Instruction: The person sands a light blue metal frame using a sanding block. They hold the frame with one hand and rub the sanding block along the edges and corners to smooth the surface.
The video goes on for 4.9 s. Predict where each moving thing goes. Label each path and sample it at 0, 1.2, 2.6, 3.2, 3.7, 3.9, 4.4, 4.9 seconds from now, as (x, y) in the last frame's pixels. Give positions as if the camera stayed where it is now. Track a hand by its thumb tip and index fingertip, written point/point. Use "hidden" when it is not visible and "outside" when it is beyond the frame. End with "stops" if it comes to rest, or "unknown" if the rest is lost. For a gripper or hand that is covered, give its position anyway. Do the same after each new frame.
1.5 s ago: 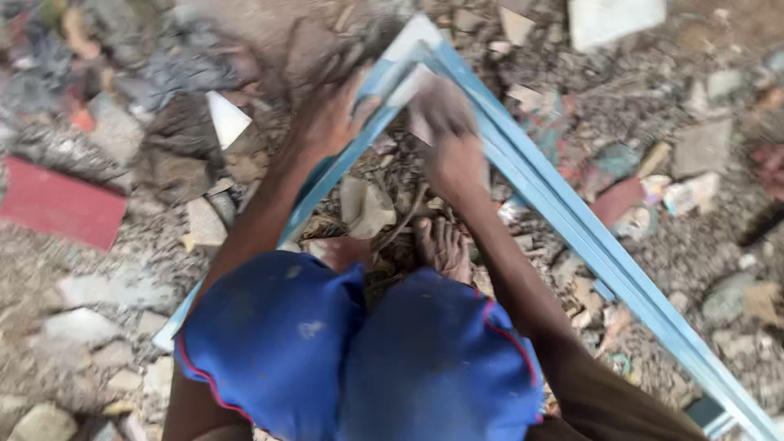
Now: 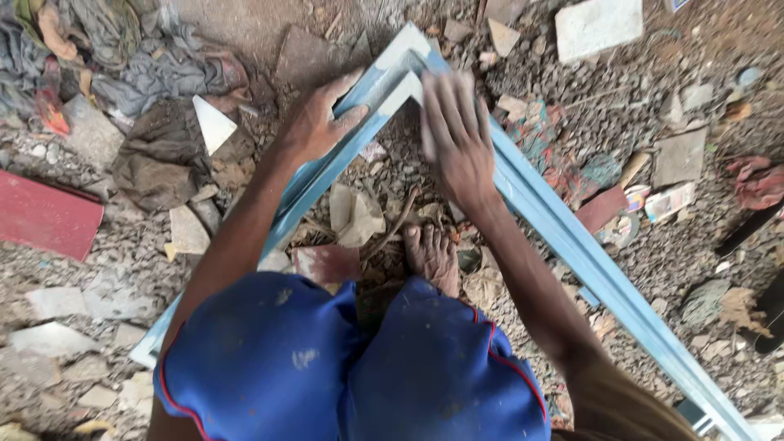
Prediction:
pink sandpaper piece: (429, 129) (429, 154) (417, 159) (400, 144) (365, 120) (331, 195) (372, 127) (346, 175)
left hand: (363, 112)/(355, 70) (364, 111)/(359, 67) (357, 123)/(353, 81) (356, 102)/(348, 80) (327, 81)/(336, 71) (323, 80)/(332, 74) (321, 88)/(330, 78) (318, 89)/(329, 82)
right hand: (441, 132)/(430, 87) (397, 149)/(421, 97) (417, 161)/(423, 112) (420, 151)/(424, 106) (343, 149)/(359, 104) (337, 192)/(312, 159) (386, 150)/(374, 109) (374, 165)/(366, 130)

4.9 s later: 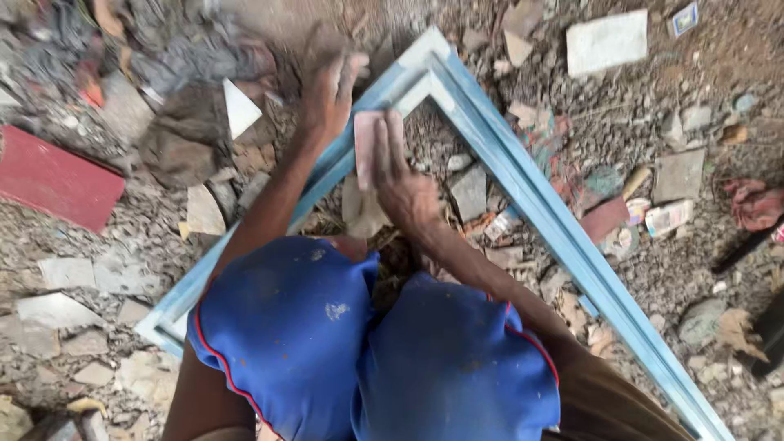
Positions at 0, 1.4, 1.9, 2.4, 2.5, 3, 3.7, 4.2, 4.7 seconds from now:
pink sandpaper piece: (371, 147) (369, 163) (386, 129) (390, 135) (392, 152) (393, 164) (359, 245) (383, 245) (376, 236)
triangular metal scraper blade: (240, 110) (240, 110) (240, 110) (240, 110) (240, 110) (240, 110) (240, 110) (240, 110) (271, 115)
left hand: (354, 62)/(361, 60) (365, 56)/(371, 58) (361, 59)/(368, 53) (360, 60)/(363, 67) (358, 62)/(363, 63) (359, 67)/(363, 68) (373, 76)/(364, 67) (317, 84)/(316, 76) (276, 113)/(240, 90)
right hand: (397, 142)/(395, 103) (406, 145)/(405, 108) (422, 136)/(422, 92) (419, 142)/(423, 89) (415, 148)/(423, 110) (405, 163)/(418, 115) (371, 276)/(366, 229) (393, 270)/(396, 236) (399, 227)/(395, 220)

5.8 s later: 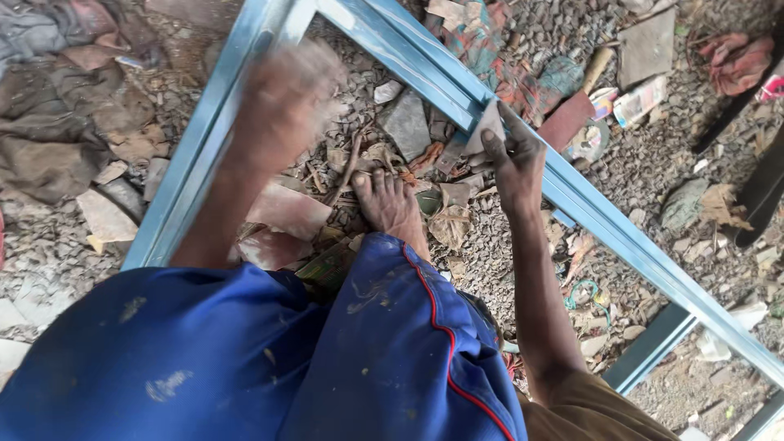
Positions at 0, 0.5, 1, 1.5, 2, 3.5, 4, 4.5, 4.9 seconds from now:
triangular metal scraper blade: (486, 127) (469, 110) (436, 79) (354, 140) (400, 142) (450, 103) (430, 135) (434, 158) (444, 158)
left hand: (346, 110)/(339, 80) (253, 55)/outside (242, 52)/outside (329, 122)/(328, 97) (386, 154)/(379, 157) (442, 106)/(430, 104) (437, 107)/(432, 100) (431, 132)/(427, 131) (431, 130)/(428, 141)
right hand: (482, 131)/(498, 100) (471, 107)/(475, 95) (433, 73)/(441, 46) (354, 147)/(354, 118) (401, 150)/(402, 137) (460, 96)/(456, 96) (441, 121)/(442, 104) (447, 143)/(444, 133) (459, 136)/(450, 129)

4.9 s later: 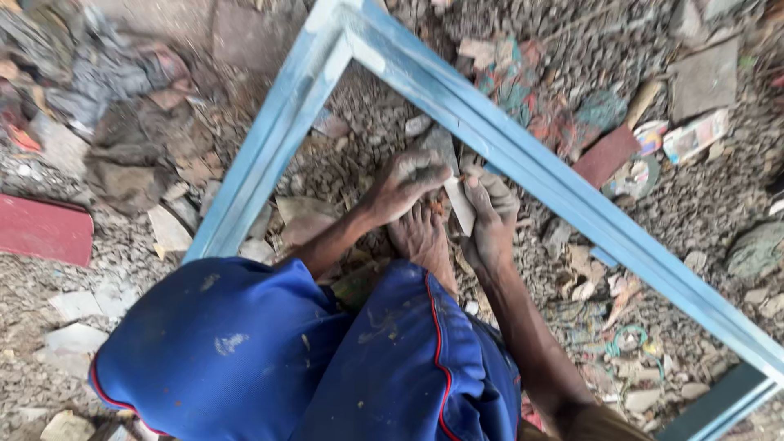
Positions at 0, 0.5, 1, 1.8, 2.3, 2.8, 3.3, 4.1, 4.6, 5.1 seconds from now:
triangular metal scraper blade: (459, 202) (482, 185) (481, 185) (483, 185) (492, 186) (482, 170) (471, 164) (460, 161) (471, 175) (471, 180)
left hand: (445, 175)/(443, 184) (434, 168)/(433, 157) (430, 160)/(414, 163) (409, 157)/(382, 161) (437, 183)/(413, 185) (461, 194)/(459, 195) (454, 185)/(448, 171) (442, 163)/(441, 156) (426, 153)/(428, 149) (423, 155)/(424, 149)
right hand: (472, 182)/(464, 175) (500, 173)/(498, 159) (497, 172)/(493, 159) (498, 176)/(497, 163) (505, 180)/(513, 164) (491, 165)/(488, 167) (485, 171)/(484, 165) (472, 168)/(475, 161) (482, 175)/(483, 162) (482, 172)/(483, 162)

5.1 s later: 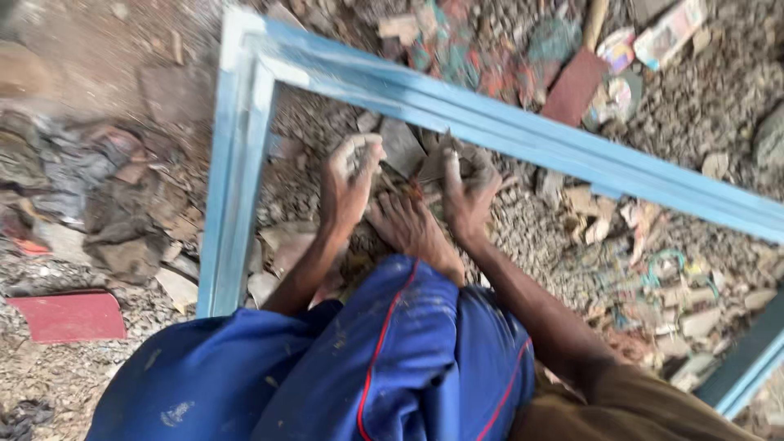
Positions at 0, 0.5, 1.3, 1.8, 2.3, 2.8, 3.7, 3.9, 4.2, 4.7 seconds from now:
triangular metal scraper blade: (439, 157) (416, 191) (401, 213) (395, 209) (445, 157) (505, 92) (460, 98) (459, 89) (457, 88) (481, 73)
left hand: (381, 147)/(383, 141) (383, 160)/(403, 154) (394, 170)/(398, 149) (379, 176)/(386, 166) (352, 172)/(357, 161) (377, 200)/(371, 180) (360, 116)/(366, 121) (367, 110)/(366, 126) (371, 120)/(371, 94) (358, 150)/(363, 128)
right hand: (446, 146)/(446, 135) (432, 183)/(428, 176) (409, 194)/(407, 190) (401, 187)/(393, 184) (451, 141)/(441, 130) (495, 90)/(505, 68) (440, 88)/(453, 75) (441, 80)/(454, 67) (441, 83)/(453, 72) (473, 80)/(492, 57)

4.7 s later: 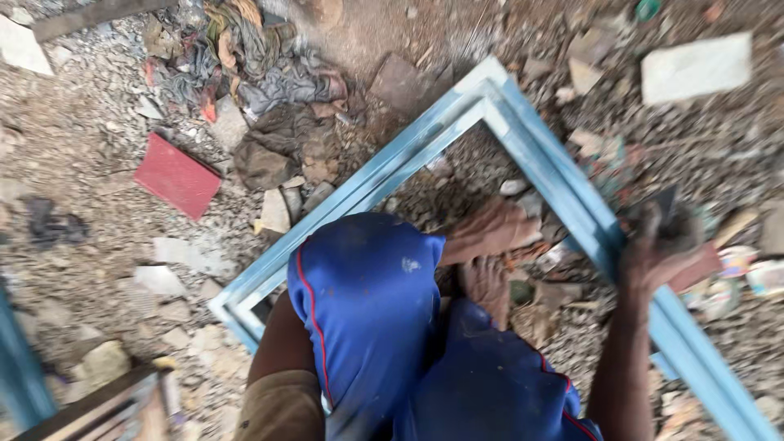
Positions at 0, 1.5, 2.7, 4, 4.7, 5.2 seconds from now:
triangular metal scraper blade: (662, 206) (631, 218) (618, 206) (608, 188) (601, 163) (584, 144)
left hand: (522, 200)/(539, 186) (543, 216)/(549, 202) (541, 205)/(562, 199) (554, 224)/(584, 211) (569, 212)/(589, 182) (550, 182)/(571, 159)
right hand: (652, 206)/(679, 199) (640, 194)/(643, 192) (601, 200)/(608, 198) (595, 183)/(596, 194) (590, 162)/(589, 176) (570, 140)/(568, 153)

